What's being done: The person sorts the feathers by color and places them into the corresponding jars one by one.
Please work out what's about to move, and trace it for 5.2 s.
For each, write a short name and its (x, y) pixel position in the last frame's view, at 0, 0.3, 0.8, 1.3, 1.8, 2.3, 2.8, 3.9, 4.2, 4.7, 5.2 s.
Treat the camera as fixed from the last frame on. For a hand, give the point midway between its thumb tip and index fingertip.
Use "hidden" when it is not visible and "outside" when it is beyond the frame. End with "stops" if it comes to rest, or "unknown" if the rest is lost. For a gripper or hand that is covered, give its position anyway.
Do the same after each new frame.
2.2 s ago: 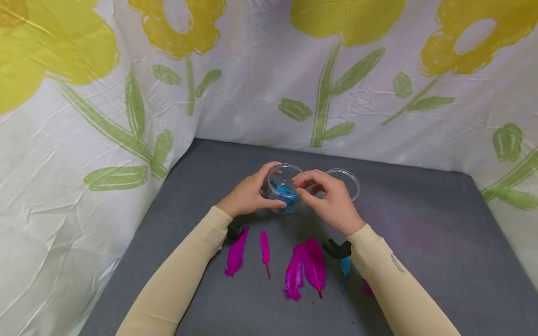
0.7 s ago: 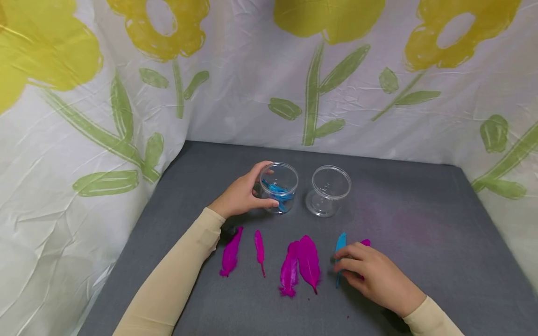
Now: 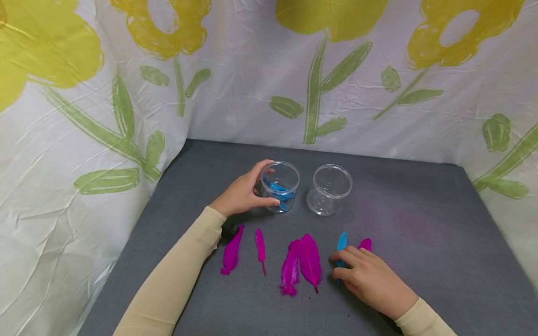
small blue feather: (341, 249) (341, 249) (341, 248) (338, 242) (316, 230) (305, 211) (292, 191) (282, 180) (280, 183) (274, 186) (276, 190)
right hand: (334, 276) (333, 276) (328, 273) (325, 268) (310, 258) (296, 231) (295, 198) (283, 185) (280, 184) (274, 183) (279, 183)

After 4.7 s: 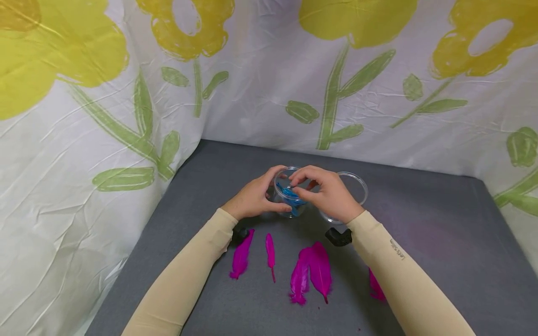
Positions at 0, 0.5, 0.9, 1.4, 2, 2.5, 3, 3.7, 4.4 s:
tapered magenta feather: (241, 256) (241, 256) (241, 256) (241, 256) (241, 256) (241, 256) (245, 244) (247, 241) (259, 232)
left hand: (284, 186) (284, 186) (285, 187) (283, 183) (246, 214) (236, 256) (239, 267) (241, 266) (263, 266)
right hand: (289, 189) (294, 189) (328, 190) (357, 179) (348, 182) (342, 185) stops

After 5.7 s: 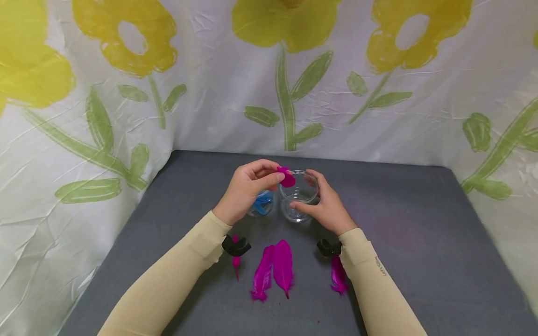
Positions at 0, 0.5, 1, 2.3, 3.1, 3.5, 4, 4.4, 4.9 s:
tapered magenta feather: (286, 177) (292, 180) (296, 180) (297, 199) stops
thin pink feather: (236, 257) (236, 257) (236, 257) (236, 257) (236, 257) (233, 241) stops
left hand: (277, 174) (285, 176) (290, 179) (258, 221) (230, 266) stops

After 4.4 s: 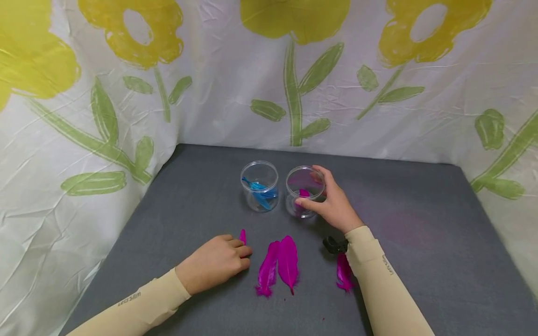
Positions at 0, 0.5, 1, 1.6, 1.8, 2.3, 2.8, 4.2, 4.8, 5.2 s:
thin pink feather: (243, 238) (243, 239) (238, 237) (241, 238) (253, 240) (273, 228) (291, 205) (303, 187) (305, 194) hidden
left hand: (236, 260) (235, 261) (234, 260) (246, 259) (249, 253) (266, 233) (282, 207) (294, 185) (295, 187) (293, 190)

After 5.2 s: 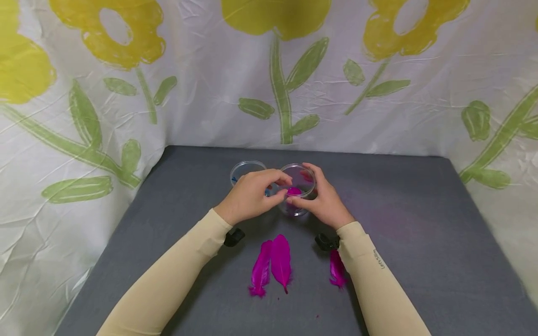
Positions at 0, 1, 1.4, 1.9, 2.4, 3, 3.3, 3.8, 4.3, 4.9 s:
ruffled magenta feather: (261, 269) (261, 269) (261, 269) (261, 269) (262, 264) (262, 262) (262, 262) (261, 257) (266, 251) (277, 217)
left hand: (283, 189) (263, 239) (252, 271) (254, 291) (257, 289) (261, 288) (261, 287) (262, 282) (261, 252) (270, 218)

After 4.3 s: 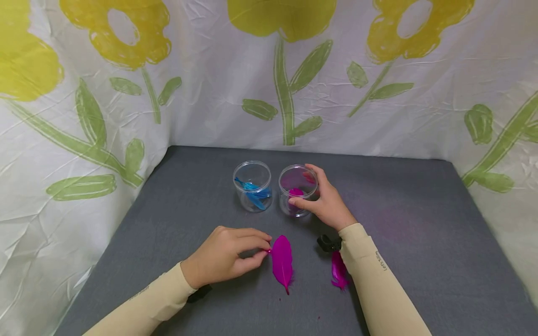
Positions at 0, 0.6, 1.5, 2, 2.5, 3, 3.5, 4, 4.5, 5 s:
ruffled magenta feather: (268, 251) (280, 218) (291, 179) (299, 179) (306, 183) (299, 193) (299, 193) hidden hidden hidden
left hand: (263, 252) (273, 218) (280, 169) (290, 170) (299, 176) (295, 181) (286, 190) (281, 237) (285, 266) (284, 278)

